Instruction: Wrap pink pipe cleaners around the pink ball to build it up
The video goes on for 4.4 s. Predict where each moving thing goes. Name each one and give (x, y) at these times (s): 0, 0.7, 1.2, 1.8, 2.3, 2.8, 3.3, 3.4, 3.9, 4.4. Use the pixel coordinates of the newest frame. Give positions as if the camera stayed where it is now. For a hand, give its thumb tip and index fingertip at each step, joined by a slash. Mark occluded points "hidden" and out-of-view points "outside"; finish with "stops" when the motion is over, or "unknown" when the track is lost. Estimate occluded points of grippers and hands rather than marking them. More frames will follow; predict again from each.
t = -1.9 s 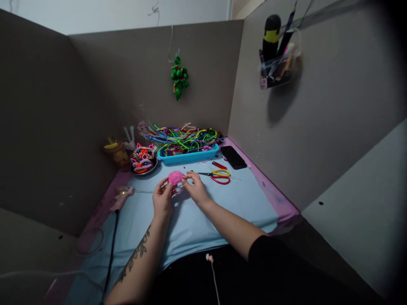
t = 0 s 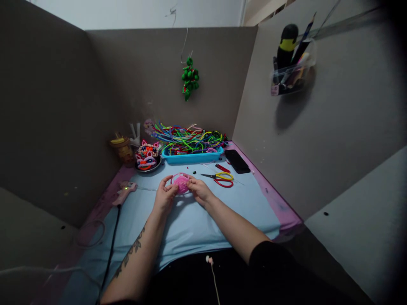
left hand: (178, 185)/(173, 177) (174, 185)/(172, 174) (176, 189)/(173, 174) (179, 186)/(174, 173) (176, 183)/(176, 179) (163, 175)/(165, 167) (186, 183)/(183, 167) (186, 182)/(184, 171) (188, 186)/(179, 168) (184, 185)/(179, 167)
right hand: (185, 183)/(186, 187) (186, 189)/(184, 189) (186, 189)/(184, 187) (185, 181)/(184, 181) (185, 182)/(187, 183) (183, 174)/(186, 176) (195, 174)/(191, 175) (194, 174)/(190, 175) (182, 189)/(186, 171) (197, 160)/(197, 150)

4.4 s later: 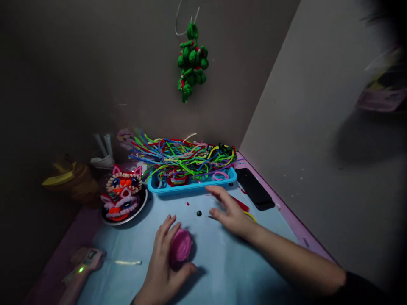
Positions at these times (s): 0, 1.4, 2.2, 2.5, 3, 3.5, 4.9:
bunch of multicolored pipe cleaners: (188, 156) (188, 141) (187, 152) (188, 154) (187, 155) (187, 155) (189, 159)
left hand: (190, 259)/(179, 225) (165, 238)/(158, 224) (165, 238)/(155, 223) (164, 239)/(154, 223) (165, 238)/(156, 223) (163, 239)/(156, 224) (162, 237)/(160, 227)
right hand: (210, 210)/(206, 189) (206, 132)/(203, 127) (201, 152)/(193, 149) (205, 153)/(198, 148) (200, 153)/(194, 153) (202, 145)/(202, 146) (222, 126)/(226, 125)

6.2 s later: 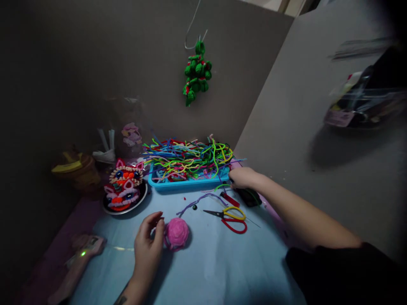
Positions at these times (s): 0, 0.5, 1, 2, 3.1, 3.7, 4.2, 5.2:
green pipe cleaner: (222, 186) (214, 198) (221, 178) hidden hidden hidden hidden hidden
right hand: (232, 186)/(233, 181) (233, 191)/(230, 188) (229, 188)/(228, 189) (199, 167)/(195, 165) (182, 152)/(181, 154) (190, 145)/(189, 143) (179, 172)/(176, 171) (204, 118)/(207, 119)

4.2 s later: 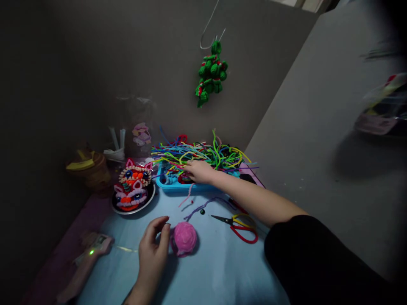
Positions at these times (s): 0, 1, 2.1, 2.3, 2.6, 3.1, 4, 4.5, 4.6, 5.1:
pink pipe cleaner: hidden (197, 129) (164, 302) (164, 298) (167, 301) (180, 269) (159, 248) (165, 252) stops
pale pink pipe cleaner: (189, 194) (189, 194) (189, 194) (189, 194) (188, 202) (165, 230) (174, 241) (222, 172) (233, 172) hidden
left hand: (168, 227)/(166, 220) (166, 225)/(163, 218) (166, 222)/(168, 226) (164, 223)/(167, 224) (165, 222)/(165, 223) (148, 226)/(147, 225) (135, 220)/(135, 217) (138, 217)/(136, 212) (139, 217)/(136, 214) (138, 222)/(137, 215)
right hand: (188, 174)/(185, 172) (218, 120)/(221, 121) (198, 196)/(190, 195) (191, 199)/(184, 198) (193, 195)/(190, 196) (164, 225)/(165, 224) (207, 248)/(202, 253) (243, 172)/(237, 172) (250, 173)/(247, 174) (213, 177)/(211, 176)

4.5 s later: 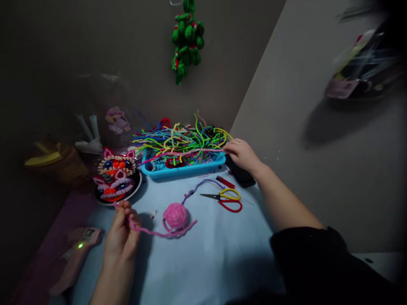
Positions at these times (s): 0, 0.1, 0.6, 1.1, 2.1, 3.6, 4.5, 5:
pink pipe cleaner: (156, 234) (155, 234) (155, 235) (157, 236) (159, 240) stops
hot pink pipe cleaner: (154, 158) (154, 158) (154, 158) (159, 159) (192, 140) hidden hidden hidden
pale pink pipe cleaner: (205, 152) (216, 151) hidden hidden hidden hidden hidden hidden
red striped pipe cleaner craft: (174, 162) (174, 162) (174, 162) (174, 162) (189, 159) (178, 163) stops
left hand: (124, 207)/(120, 202) (125, 207)/(121, 204) (125, 212)/(122, 205) (126, 213)/(123, 206) (128, 213)/(127, 206) stops
right hand: (226, 151)/(221, 152) (233, 152)/(230, 153) (198, 160)/(197, 159) (173, 150)/(172, 152) (196, 155)/(194, 155) (178, 132)/(175, 132) (191, 162)/(190, 162) (191, 150)/(186, 150)

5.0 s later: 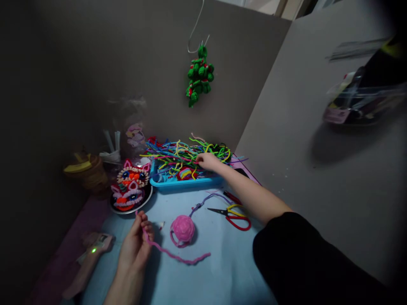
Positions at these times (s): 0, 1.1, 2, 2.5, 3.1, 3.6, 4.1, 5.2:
pink pipe cleaner: (167, 252) (167, 252) (170, 294) outside outside outside hidden outside
hot pink pipe cleaner: hidden hidden (187, 242) (168, 302) outside outside outside (257, 292)
left hand: (142, 219)/(142, 214) (141, 220)/(141, 214) (156, 222)/(157, 225) (142, 246)/(142, 254) (132, 300)/outside (160, 293)/(157, 297) unknown
right hand: (199, 164)/(195, 163) (220, 151)/(217, 152) (206, 271)/(194, 270) outside outside/(184, 290) (200, 256)/(200, 256) (356, 267)/(350, 268) (203, 279)/(200, 272)

